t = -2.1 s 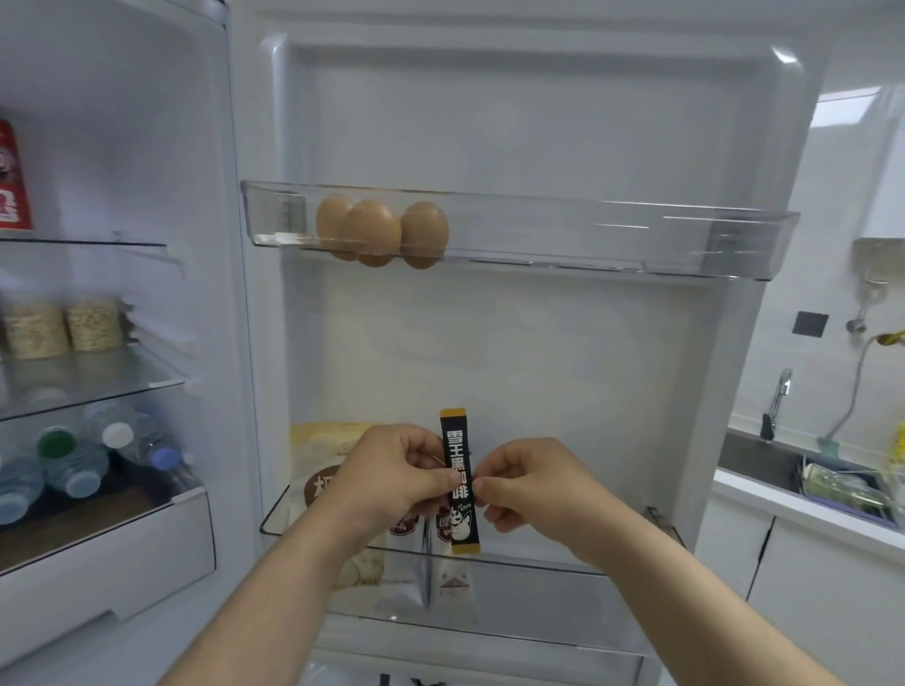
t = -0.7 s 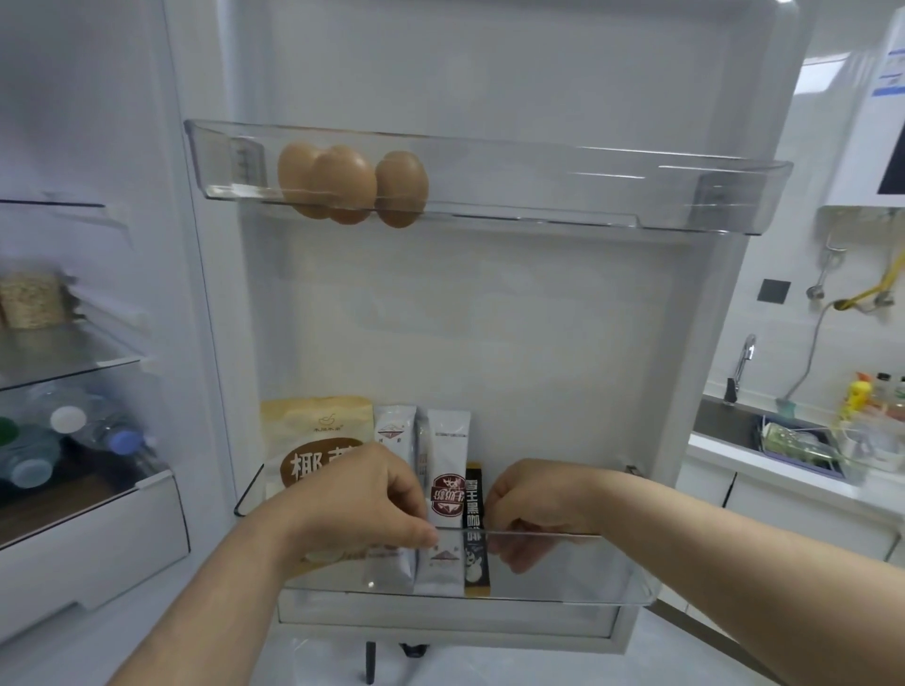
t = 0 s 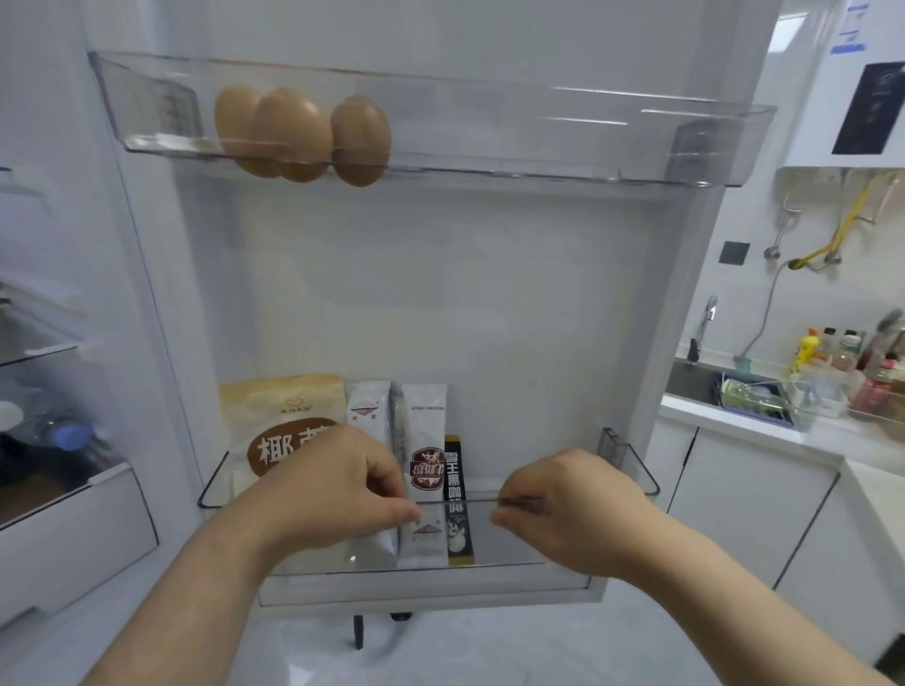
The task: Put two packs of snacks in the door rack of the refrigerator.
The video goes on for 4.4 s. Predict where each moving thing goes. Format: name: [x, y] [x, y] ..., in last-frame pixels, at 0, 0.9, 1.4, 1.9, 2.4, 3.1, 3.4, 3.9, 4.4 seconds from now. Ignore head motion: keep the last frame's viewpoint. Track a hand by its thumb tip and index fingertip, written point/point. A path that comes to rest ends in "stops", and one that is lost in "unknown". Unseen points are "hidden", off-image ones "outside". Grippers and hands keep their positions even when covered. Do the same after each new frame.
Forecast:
left hand: [423, 511]/[407, 522] outside/[891, 515] outside unknown
right hand: [489, 504]/[509, 508] outside unknown

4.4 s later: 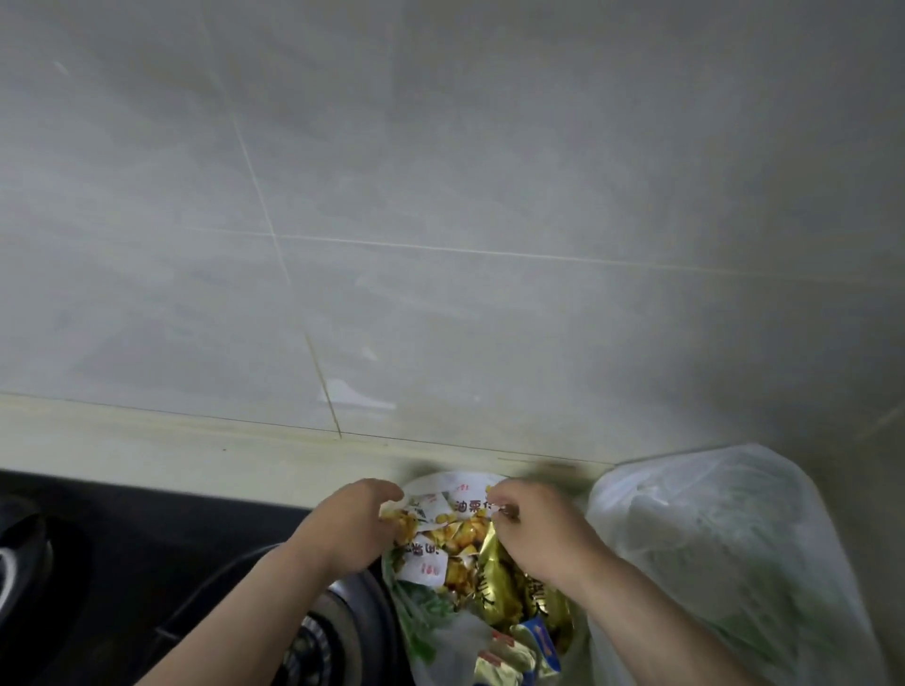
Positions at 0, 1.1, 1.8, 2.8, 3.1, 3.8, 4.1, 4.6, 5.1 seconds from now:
pair of white and yellow chestnut packs: [464, 518] [466, 517] [469, 514] [490, 506] [501, 495] [515, 474] [512, 480] [481, 518] [386, 594]
pair of white and yellow chestnut packs: [417, 540] [425, 538] [418, 528] [430, 521] [431, 519] [417, 492] [396, 506] [318, 567] outside
left hand: [403, 518]/[404, 485] [420, 523]/[416, 499] [410, 521]/[403, 491] [452, 522]/[415, 502] [451, 525]/[428, 514] [435, 497]/[435, 480] [408, 499]/[415, 482] [309, 559]/[352, 546] outside/[140, 683]
right hand: [491, 508]/[481, 490] [482, 506]/[484, 480] [472, 509]/[493, 495] [501, 501]/[506, 484] [514, 491]/[513, 485] [533, 475]/[529, 469] [538, 481]/[532, 476] [510, 523]/[501, 519] [417, 605]/[403, 603]

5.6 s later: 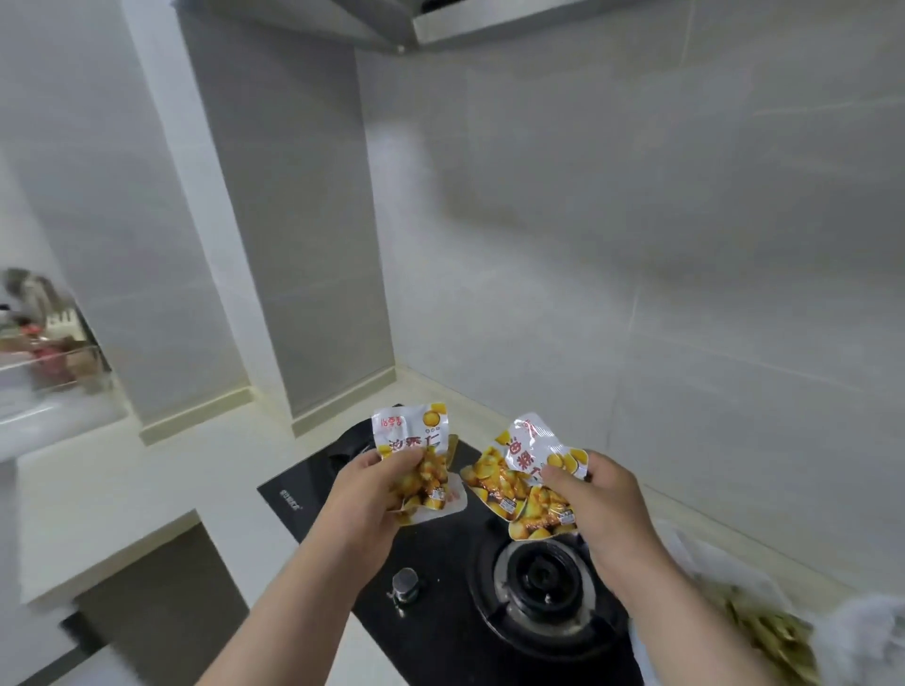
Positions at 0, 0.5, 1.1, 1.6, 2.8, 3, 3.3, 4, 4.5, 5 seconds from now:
pair of white and yellow chestnut packs: [523, 478] [312, 502] outside hidden hidden hidden hidden hidden hidden hidden
pair of white and yellow chestnut packs: [417, 461] [167, 517] outside hidden hidden hidden hidden hidden hidden hidden
left hand: [423, 457]/[431, 456] [174, 500]/[188, 488] outside unknown
right hand: [542, 470]/[543, 477] [339, 483]/[337, 485] outside outside unknown

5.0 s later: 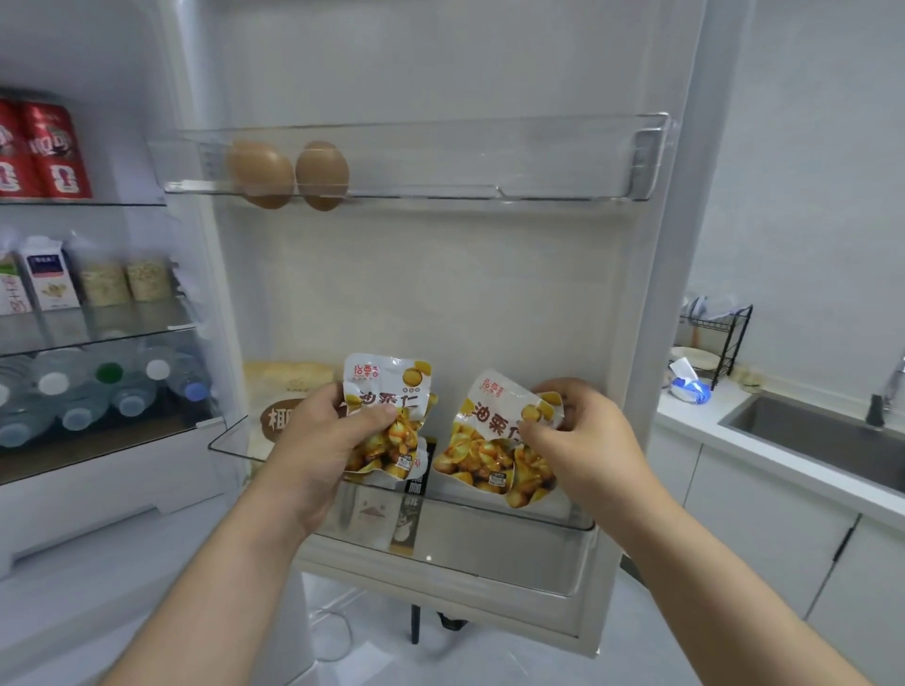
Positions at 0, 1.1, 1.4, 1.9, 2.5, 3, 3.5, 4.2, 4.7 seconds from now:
pair of white and yellow chestnut packs: [498, 441] [446, 518] [433, 514] [384, 529] stops
pair of white and yellow chestnut packs: [387, 417] [347, 406] [356, 404] [375, 403] [443, 436] [453, 455] [446, 483] [434, 510] [418, 512]
left hand: [394, 410]/[398, 390] [381, 400]/[393, 384] [388, 401]/[401, 386] [410, 399]/[416, 383] [461, 402]/[468, 414] [467, 419]/[460, 431] [457, 438]/[459, 433] [409, 514]/[405, 507] [412, 510]/[406, 506]
right hand: [524, 420]/[525, 402] [479, 499]/[498, 485] [468, 495]/[495, 503] [452, 384]/[450, 395] [494, 410]/[493, 424] [496, 426]/[499, 443] [483, 451]/[492, 469] [474, 491]/[477, 501] [466, 483]/[486, 478]

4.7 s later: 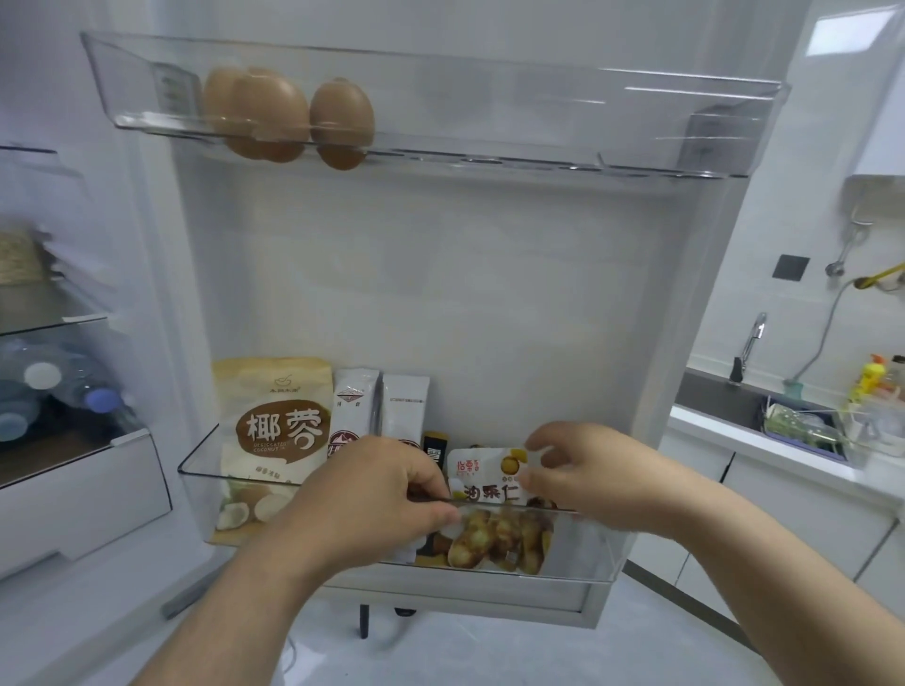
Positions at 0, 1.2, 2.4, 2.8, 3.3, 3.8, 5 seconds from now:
pair of white and yellow chestnut packs: [491, 509] [475, 492] stops
left hand: [469, 508]/[457, 505] [715, 602]/[705, 573] unknown
right hand: [514, 471]/[521, 463] outside/[892, 619] unknown

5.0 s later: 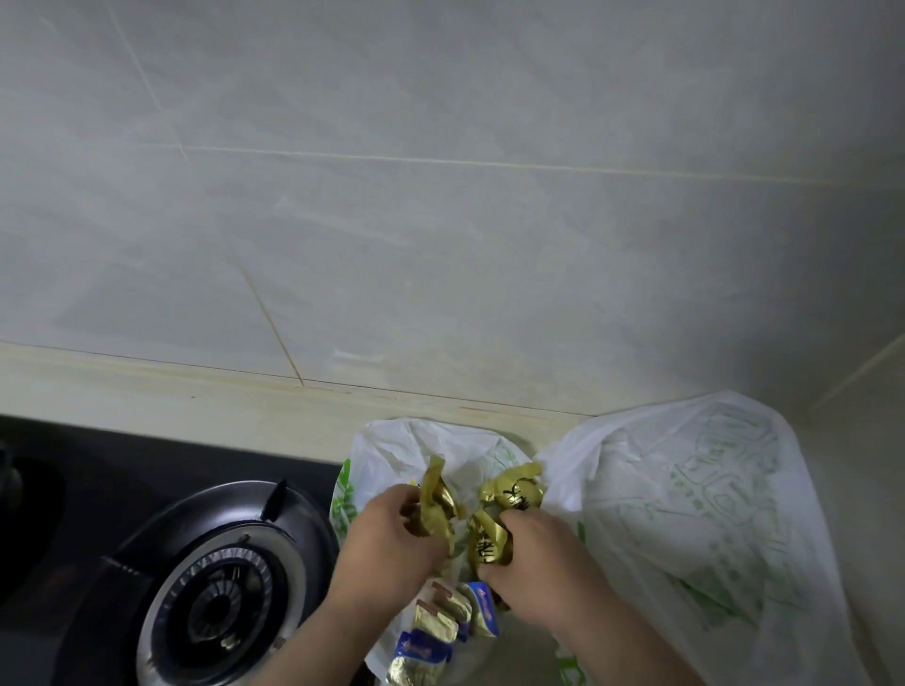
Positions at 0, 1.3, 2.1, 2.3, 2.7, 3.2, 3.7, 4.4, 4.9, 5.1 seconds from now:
gold foil snack pack: [433, 508] outside hidden hidden hidden hidden hidden hidden hidden hidden
gold foil snack pack: [489, 539] outside hidden hidden hidden hidden hidden hidden hidden hidden
left hand: [440, 541]/[443, 517] outside unknown
right hand: [483, 556]/[502, 553] outside unknown

